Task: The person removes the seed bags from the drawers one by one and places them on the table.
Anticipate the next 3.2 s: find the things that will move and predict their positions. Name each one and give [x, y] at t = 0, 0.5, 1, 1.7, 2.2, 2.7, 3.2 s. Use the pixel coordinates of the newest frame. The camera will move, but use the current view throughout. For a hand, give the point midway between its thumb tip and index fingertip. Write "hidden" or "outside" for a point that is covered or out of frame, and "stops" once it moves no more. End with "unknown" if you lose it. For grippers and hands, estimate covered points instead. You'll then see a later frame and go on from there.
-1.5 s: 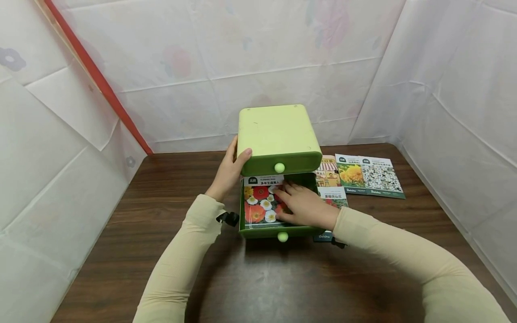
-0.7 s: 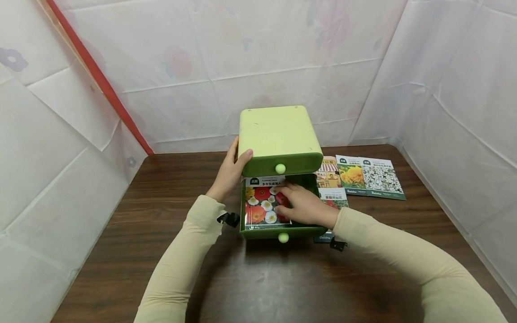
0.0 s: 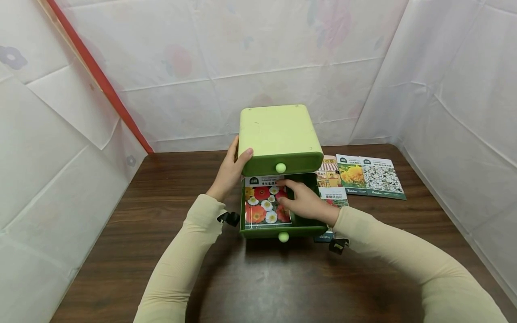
seed packet with red and white poppies: [267, 205] [268, 205] [268, 204] [269, 201] [273, 196] [285, 206] [299, 218]
right hand: [271, 190] [282, 180] [281, 184] [278, 194] [281, 189] [291, 197] [305, 202]

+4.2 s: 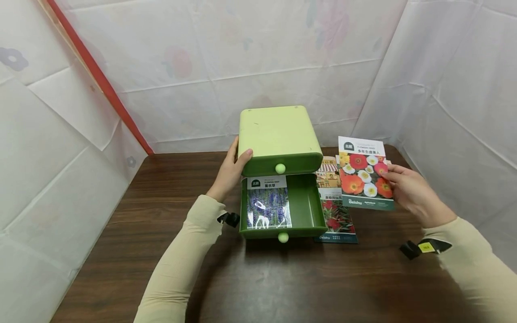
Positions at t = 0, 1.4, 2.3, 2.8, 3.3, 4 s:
seed packet with red and white poppies: [365, 173] [368, 207] [367, 215] stops
right hand: [371, 168] [375, 205] [376, 212] [376, 213] [376, 194] [345, 165]

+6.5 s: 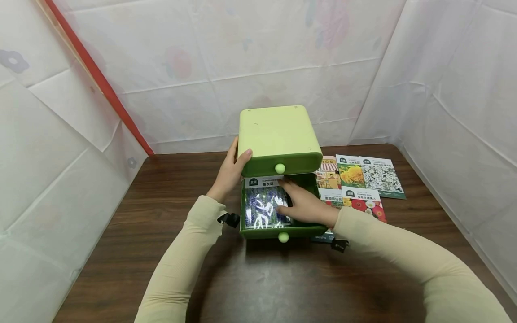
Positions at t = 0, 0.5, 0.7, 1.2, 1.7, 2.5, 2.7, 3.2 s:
lavender seed packet: [267, 205] [267, 205] [267, 205] [267, 203] [268, 203] [280, 197] [285, 200] [295, 213]
right hand: [270, 193] [276, 185] [277, 184] [277, 188] [278, 193] [287, 186] [292, 186] [303, 196]

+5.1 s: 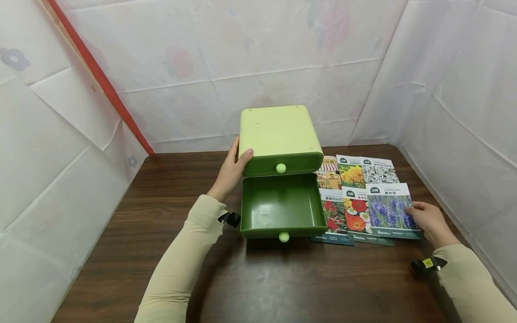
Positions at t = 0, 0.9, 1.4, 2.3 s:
right hand: [406, 207] [401, 213] [404, 211] [354, 178]

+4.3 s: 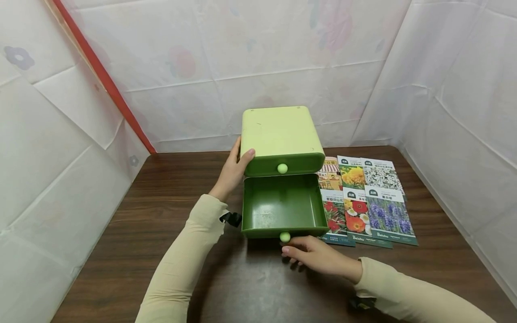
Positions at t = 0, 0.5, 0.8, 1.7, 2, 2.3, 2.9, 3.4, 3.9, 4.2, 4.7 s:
green plastic drawer with round knob: [284, 212] [285, 212] [285, 212] [285, 202] [285, 195] [284, 190] [283, 184] stops
right hand: [276, 252] [272, 244] [273, 241] [275, 223] [274, 214] [273, 205] [271, 192] [270, 188] stops

